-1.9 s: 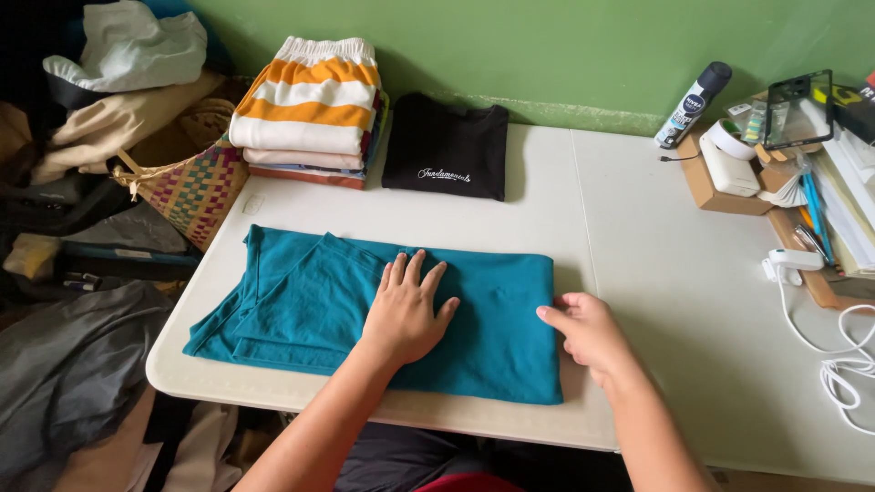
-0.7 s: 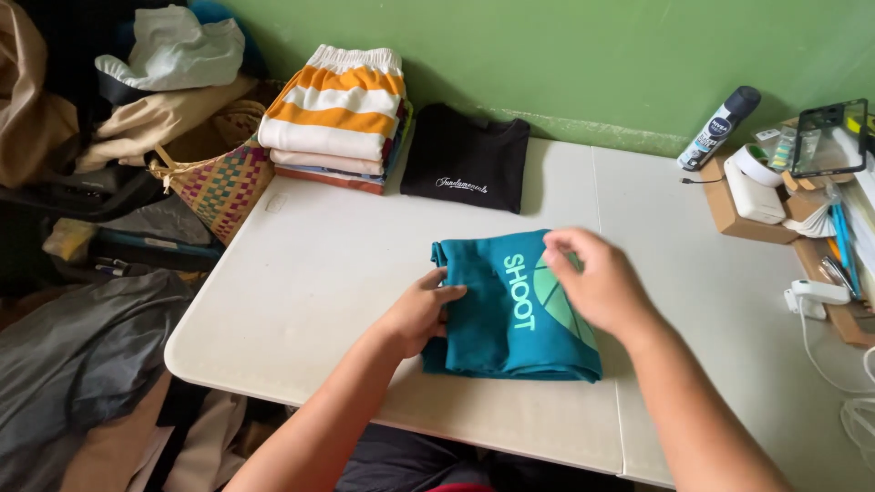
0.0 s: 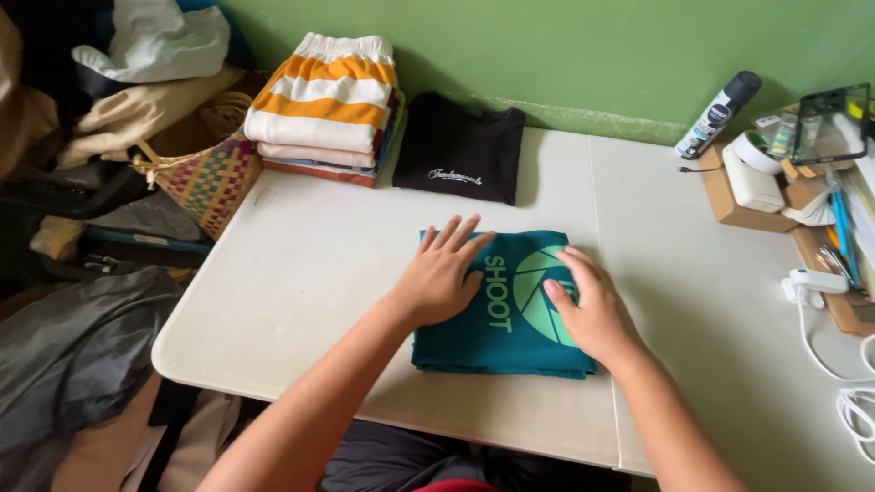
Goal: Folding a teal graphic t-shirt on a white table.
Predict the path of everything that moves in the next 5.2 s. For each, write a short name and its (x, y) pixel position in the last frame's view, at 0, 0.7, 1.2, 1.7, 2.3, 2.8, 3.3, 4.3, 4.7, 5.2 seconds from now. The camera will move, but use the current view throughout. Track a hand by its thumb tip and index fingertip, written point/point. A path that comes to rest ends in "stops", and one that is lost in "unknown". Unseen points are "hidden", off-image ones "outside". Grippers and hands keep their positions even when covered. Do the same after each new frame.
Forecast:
teal graphic t-shirt: (503, 303) (516, 308) (532, 317) (527, 313) (528, 314) (533, 315) (528, 316) (526, 305) (525, 316) (524, 314)
left hand: (478, 277)/(490, 232) (447, 284)/(433, 270) (477, 242)/(452, 276) (469, 221)/(456, 245) (472, 262)/(448, 280) (468, 295)/(448, 322) (456, 313)/(438, 323) (530, 354)/(535, 313) (483, 221)/(474, 218) (473, 196)/(462, 201)
right hand: (548, 286)/(556, 254) (589, 283)/(587, 270) (586, 250)/(587, 269) (590, 254)/(588, 271) (591, 301)/(598, 327) (600, 330)/(618, 355) (598, 343)/(612, 352) (537, 344)/(551, 304) stops

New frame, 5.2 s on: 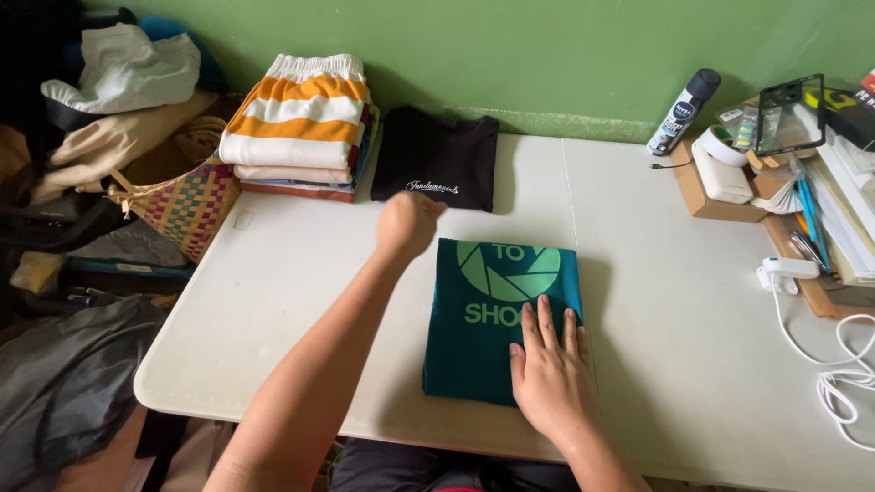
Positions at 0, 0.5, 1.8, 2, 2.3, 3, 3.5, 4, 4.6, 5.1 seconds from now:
teal graphic t-shirt: (502, 318) (508, 324) (503, 293) (507, 304) (512, 302) (511, 295) (510, 296) (513, 290) (508, 294) (510, 306)
left hand: (446, 205)/(436, 211) (468, 224)/(460, 173) (466, 349)/(500, 309) (456, 373)/(495, 319) (465, 238)/(443, 233) (451, 200)/(440, 211) (460, 206)/(440, 199) (537, 308)/(539, 262) (524, 297)/(533, 270) (449, 380)/(484, 355)
right hand: (515, 347)/(533, 307) (535, 277)/(539, 252) (548, 358)/(541, 327) (533, 373)/(539, 334) (571, 263)/(579, 259) (564, 216)/(574, 219) (555, 221)/(567, 228) (568, 224)/(571, 225) (514, 341)/(546, 301) (585, 387)/(557, 349)

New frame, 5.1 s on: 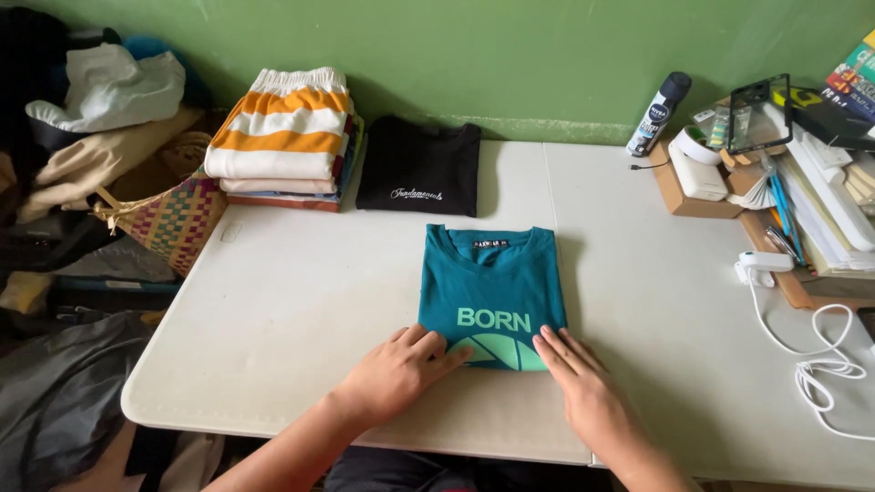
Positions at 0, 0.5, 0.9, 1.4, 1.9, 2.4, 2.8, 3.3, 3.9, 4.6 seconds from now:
teal graphic t-shirt: (492, 297) (488, 293) (495, 295) (499, 290) (495, 275) (446, 119) (425, 140) (427, 144) (421, 128) (421, 140)
left hand: (434, 370)/(468, 344) (492, 382)/(516, 341) (465, 321)/(463, 310) (450, 307)/(420, 316) (420, 270)/(408, 248) (370, 109)/(388, 104) (373, 157)/(375, 137) (376, 160)/(378, 144) (428, 184)/(428, 151) (436, 148)/(446, 123)
right hand: (568, 373)/(539, 337) (543, 319)/(564, 309) (536, 309)/(572, 323) (550, 293)/(563, 295) (558, 268)/(555, 239) (500, 124)/(497, 97) (469, 157)/(464, 136) (471, 161)/(468, 141) (438, 187)/(438, 156) (443, 179)/(470, 162)

